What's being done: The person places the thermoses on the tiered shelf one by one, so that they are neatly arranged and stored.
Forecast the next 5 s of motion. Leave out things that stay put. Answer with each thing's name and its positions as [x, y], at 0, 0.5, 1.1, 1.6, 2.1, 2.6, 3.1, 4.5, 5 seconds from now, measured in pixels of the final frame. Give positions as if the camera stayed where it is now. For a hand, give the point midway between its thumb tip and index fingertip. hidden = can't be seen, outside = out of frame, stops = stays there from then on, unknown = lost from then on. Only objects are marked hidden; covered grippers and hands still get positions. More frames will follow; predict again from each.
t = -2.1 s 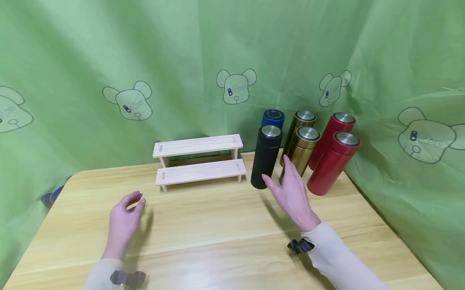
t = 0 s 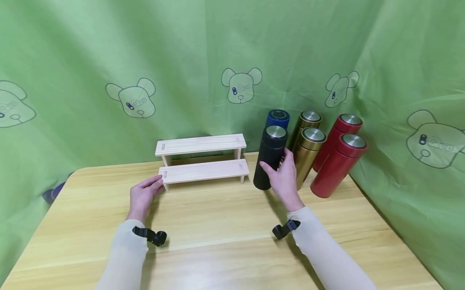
black thermos: [270, 158] [267, 154] [266, 147] [256, 147] [238, 145] [218, 138] [204, 134] [168, 113] [164, 110]
right hand: [282, 154] [280, 151] [279, 145] [270, 143] [250, 141] [232, 133] [218, 128] [181, 108] [177, 105]

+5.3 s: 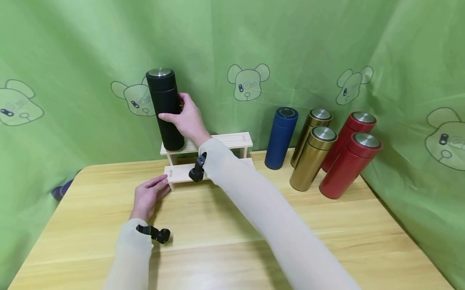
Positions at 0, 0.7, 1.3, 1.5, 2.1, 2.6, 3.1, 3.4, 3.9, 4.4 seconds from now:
right hand: [180, 104] [180, 108] [182, 107] [183, 108] [188, 109] [203, 116] [220, 125] [230, 134] [250, 142] [266, 149]

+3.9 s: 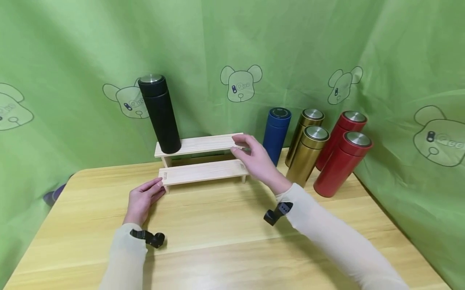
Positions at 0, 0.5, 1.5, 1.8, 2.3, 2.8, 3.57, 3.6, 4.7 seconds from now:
right hand: [243, 143] [259, 149] [296, 168] [308, 169] [321, 169] [321, 163] [318, 159] stops

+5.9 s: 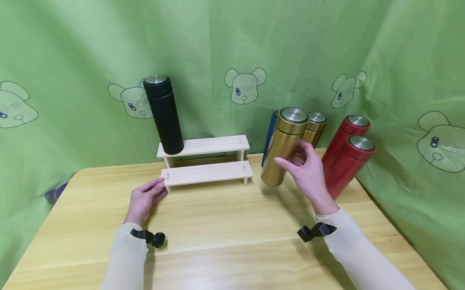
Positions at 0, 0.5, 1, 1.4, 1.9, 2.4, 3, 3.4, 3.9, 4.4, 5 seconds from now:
gold thermos: [283, 147] [265, 144] [249, 136] [240, 129] [227, 123] [216, 115] [208, 110] [204, 110] [203, 112] stops
right hand: [295, 149] [277, 145] [262, 137] [253, 130] [240, 123] [230, 116] [221, 110] [217, 110] [216, 112] [215, 114] [218, 115]

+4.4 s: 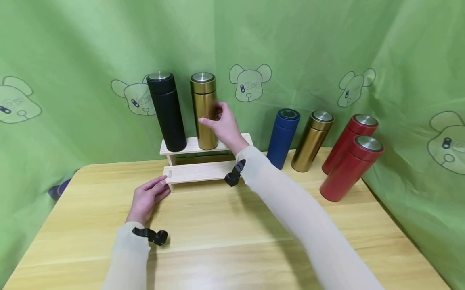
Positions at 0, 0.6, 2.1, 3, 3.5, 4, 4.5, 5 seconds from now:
right hand: [219, 112] [222, 113] [249, 134] [266, 148] [278, 152] [294, 150] [299, 146] [298, 142]

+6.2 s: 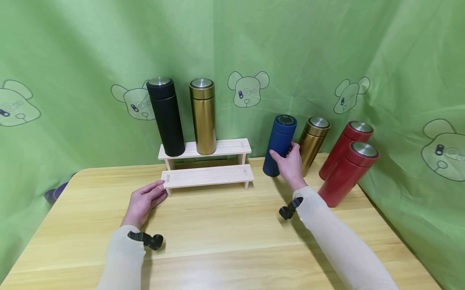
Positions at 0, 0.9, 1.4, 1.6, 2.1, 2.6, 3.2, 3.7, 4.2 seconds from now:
blue thermos: [278, 146] [279, 147] [279, 145] [280, 142] [280, 137] [276, 130] [272, 122] [262, 119] [254, 118]
right hand: [291, 145] [292, 147] [290, 145] [291, 143] [292, 137] [288, 131] [283, 123] [273, 120] [265, 118]

